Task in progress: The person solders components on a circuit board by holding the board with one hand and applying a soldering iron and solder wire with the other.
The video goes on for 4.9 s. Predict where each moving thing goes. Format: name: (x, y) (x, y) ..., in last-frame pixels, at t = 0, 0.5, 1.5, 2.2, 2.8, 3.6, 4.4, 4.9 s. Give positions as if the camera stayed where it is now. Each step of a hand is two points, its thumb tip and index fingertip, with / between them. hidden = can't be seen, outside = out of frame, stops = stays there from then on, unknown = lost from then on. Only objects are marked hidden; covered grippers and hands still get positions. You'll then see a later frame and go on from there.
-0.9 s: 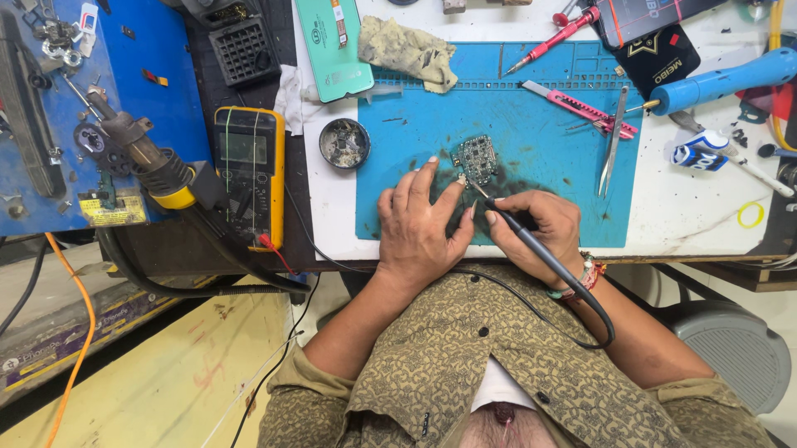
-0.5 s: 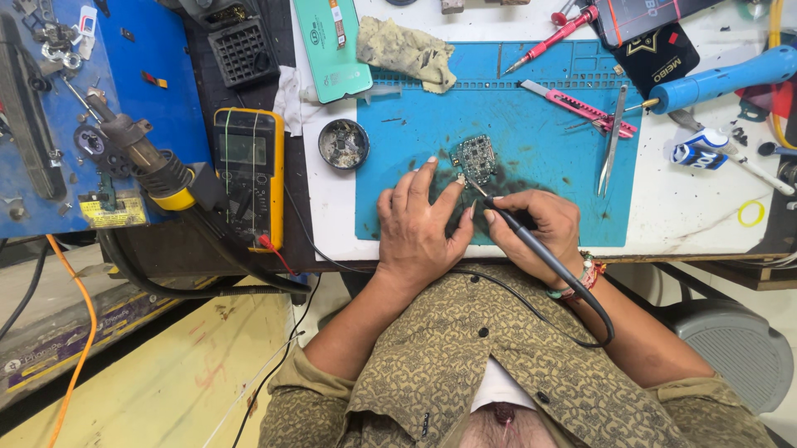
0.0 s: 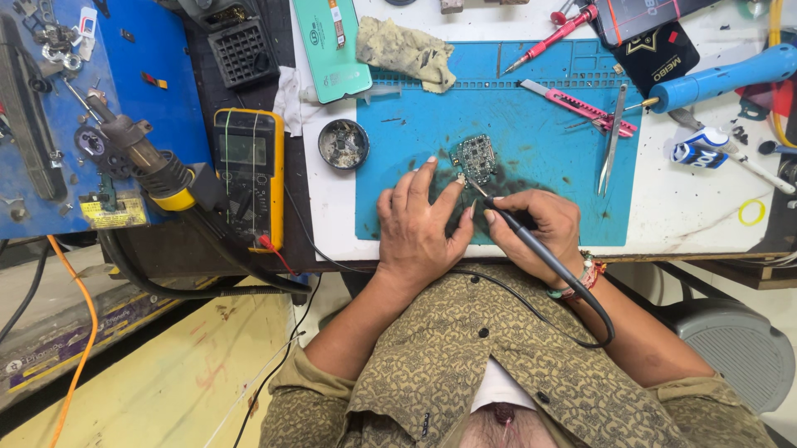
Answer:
dark grey corded soldering iron: (533, 243) (533, 243) (535, 243) (536, 246) (536, 247) (536, 247) (545, 247) (568, 236)
left hand: (469, 214)/(457, 183) (469, 213)/(457, 182) (468, 214)/(456, 183) (469, 213)/(457, 182) (469, 213)/(457, 182) (469, 213)/(457, 182) (461, 213)/(453, 176) (468, 206)/(483, 145)
right hand: (490, 213)/(501, 203) (491, 214)/(500, 202) (491, 212)/(501, 202) (493, 214)/(503, 205) (493, 216)/(505, 207) (493, 216)/(505, 208) (507, 214)/(518, 207) (543, 209)/(556, 200)

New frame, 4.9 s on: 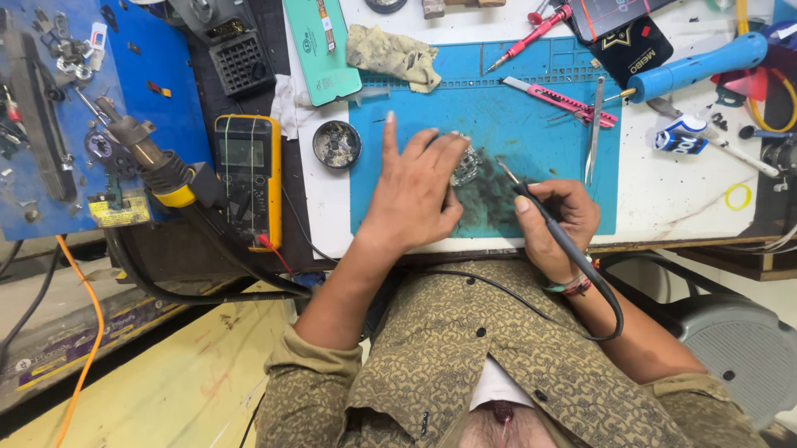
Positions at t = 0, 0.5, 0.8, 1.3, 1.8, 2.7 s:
dark grey corded soldering iron: (550, 224) (556, 232) (547, 239) (526, 241) (518, 242) (516, 243)
small green circuit board: (458, 161) (465, 158) (443, 172) (436, 173) stops
left hand: (453, 199)/(464, 139) (462, 187)/(471, 135) (446, 198)/(439, 163) (446, 200)/(446, 181) stops
right hand: (525, 199)/(537, 189) (526, 201)/(539, 193) (514, 211)/(525, 201) (488, 213)/(496, 203) (481, 216)/(489, 204) (479, 217)/(489, 207)

